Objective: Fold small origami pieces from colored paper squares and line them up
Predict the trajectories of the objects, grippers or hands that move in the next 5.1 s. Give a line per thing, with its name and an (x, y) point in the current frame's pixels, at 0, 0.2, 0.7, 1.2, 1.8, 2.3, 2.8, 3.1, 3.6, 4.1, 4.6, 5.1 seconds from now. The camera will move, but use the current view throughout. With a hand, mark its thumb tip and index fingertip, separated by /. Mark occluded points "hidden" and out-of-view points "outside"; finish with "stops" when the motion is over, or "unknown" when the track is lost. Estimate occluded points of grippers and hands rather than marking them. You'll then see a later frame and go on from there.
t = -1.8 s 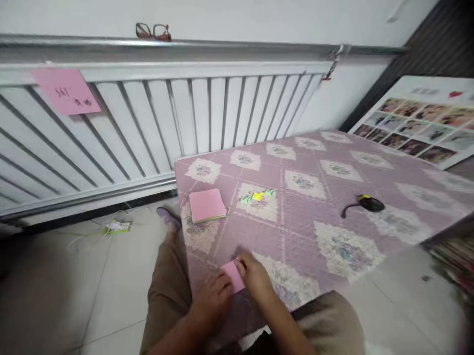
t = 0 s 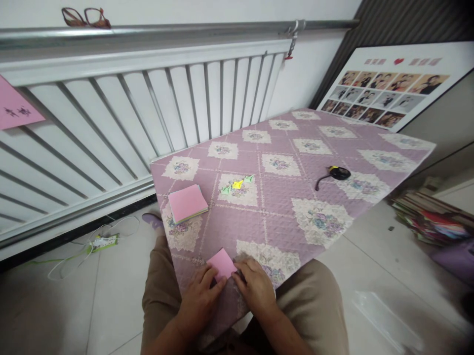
left hand: (213, 287)/(225, 278) (215, 287)/(226, 278) (213, 291)/(222, 278) (214, 298)/(222, 279) (211, 297)/(220, 279) (207, 297)/(214, 268) (211, 301)/(211, 263) (210, 285)/(210, 263) (213, 274)/(209, 256) (210, 268)/(209, 259) (211, 268)/(211, 259) (211, 268)/(214, 260)
right hand: (237, 271)/(233, 266) (233, 281)/(224, 269) (231, 301)/(221, 277) (230, 293)/(223, 267) (219, 284)/(218, 251) (217, 290)/(212, 270) (219, 302)/(215, 280) (230, 301)/(222, 289) (225, 269)/(226, 258) (226, 268)/(229, 251) stops

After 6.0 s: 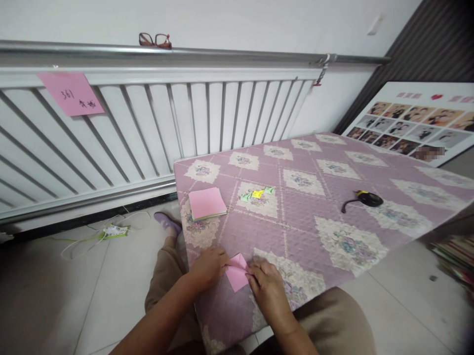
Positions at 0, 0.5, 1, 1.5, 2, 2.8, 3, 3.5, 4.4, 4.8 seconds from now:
left hand: (227, 266)/(228, 269) (221, 263)/(227, 267) (226, 263)/(227, 266) (226, 270)/(225, 273) (227, 272)/(226, 274) (226, 273)/(226, 274) (228, 275)/(227, 276) (227, 282)/(231, 275) (232, 286)/(234, 278) (219, 282)/(228, 271)
right hand: (249, 272)/(246, 272) (247, 272)/(246, 274) (247, 273)/(246, 275) (248, 274)/(247, 280) (248, 275)/(247, 283) (247, 277)/(246, 282) (248, 278)/(244, 280) (250, 277)/(246, 281) (248, 291)/(235, 274) (237, 289)/(232, 276)

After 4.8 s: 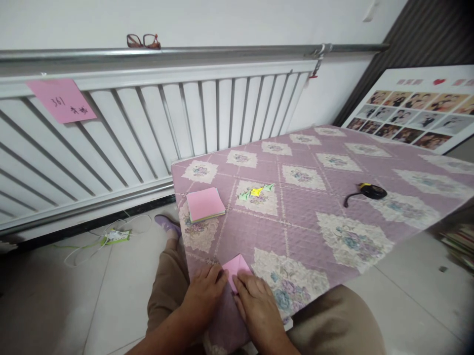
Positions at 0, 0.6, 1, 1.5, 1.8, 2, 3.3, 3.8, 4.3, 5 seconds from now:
left hand: (220, 285)/(228, 273) (213, 277)/(223, 265) (227, 292)/(236, 278) (229, 297)/(243, 285) (229, 299)/(243, 285) (229, 298)/(242, 285) (228, 278)/(235, 273) (233, 277)/(236, 277) (232, 280)/(233, 280) (232, 284)/(234, 287)
right hand: (238, 291)/(232, 278) (235, 292)/(232, 276) (237, 292)/(233, 280) (256, 289)/(251, 278) (245, 265)/(244, 256) (245, 265)/(243, 260) (246, 271)/(244, 276) (245, 277)/(240, 277) (246, 285)/(239, 277) (246, 287)/(239, 281)

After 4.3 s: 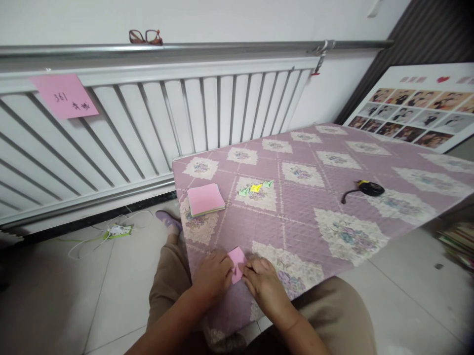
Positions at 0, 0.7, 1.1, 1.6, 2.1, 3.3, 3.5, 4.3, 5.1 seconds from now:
left hand: (231, 270)/(232, 271) (231, 274)/(233, 277) (231, 279)/(238, 274) (226, 285)/(237, 276) (225, 289)/(238, 277) (223, 292)/(238, 278) (221, 291)/(239, 277) (228, 267)/(233, 254) (228, 263)/(232, 260)
right hand: (244, 275)/(238, 268) (244, 277)/(238, 271) (242, 277)/(237, 270) (246, 278)/(240, 268) (255, 280)/(245, 268) (251, 291)/(245, 273) (248, 271)/(246, 263) (249, 269)/(249, 262) (245, 266)/(244, 266)

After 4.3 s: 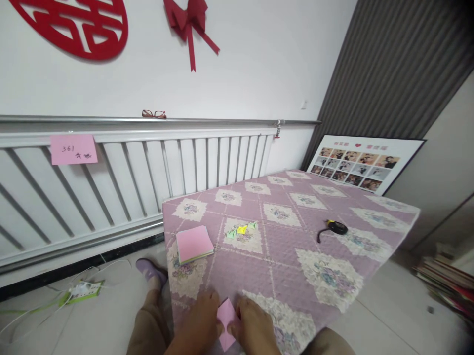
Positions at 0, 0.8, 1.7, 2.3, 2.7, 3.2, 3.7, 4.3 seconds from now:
folded pink origami paper: (227, 323) (226, 320) (221, 332) stops
left hand: (214, 326)/(220, 308) (215, 320)/(219, 315) (207, 344)/(215, 345) (210, 335)/(209, 345) (211, 332)/(208, 342) (212, 331)/(207, 340) (213, 329)/(208, 337) (212, 330)/(207, 335)
right hand: (237, 326)/(237, 317) (233, 321)/(232, 323) (232, 344)/(223, 342) (233, 330)/(235, 338) (233, 327)/(238, 339) stops

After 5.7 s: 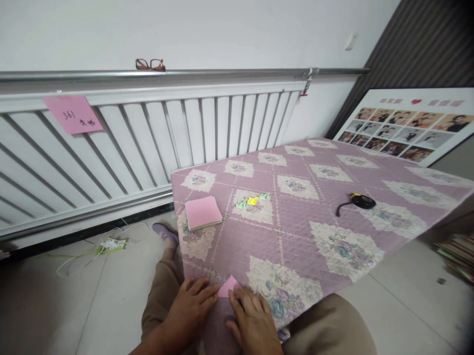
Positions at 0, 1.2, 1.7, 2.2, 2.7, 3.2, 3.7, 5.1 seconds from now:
left hand: (210, 303)/(219, 297) (225, 309)/(234, 291) (226, 309)/(235, 292) (222, 309)/(234, 290) (207, 311)/(220, 291) (215, 296)/(217, 288) (218, 288)/(221, 285) (222, 282)/(228, 270)
right hand: (229, 314)/(228, 292) (251, 304)/(246, 294) (236, 276)/(238, 256) (242, 264)/(239, 256) (231, 311)/(223, 291) (238, 299)/(233, 283) (235, 299)/(229, 281) (229, 283)/(232, 297)

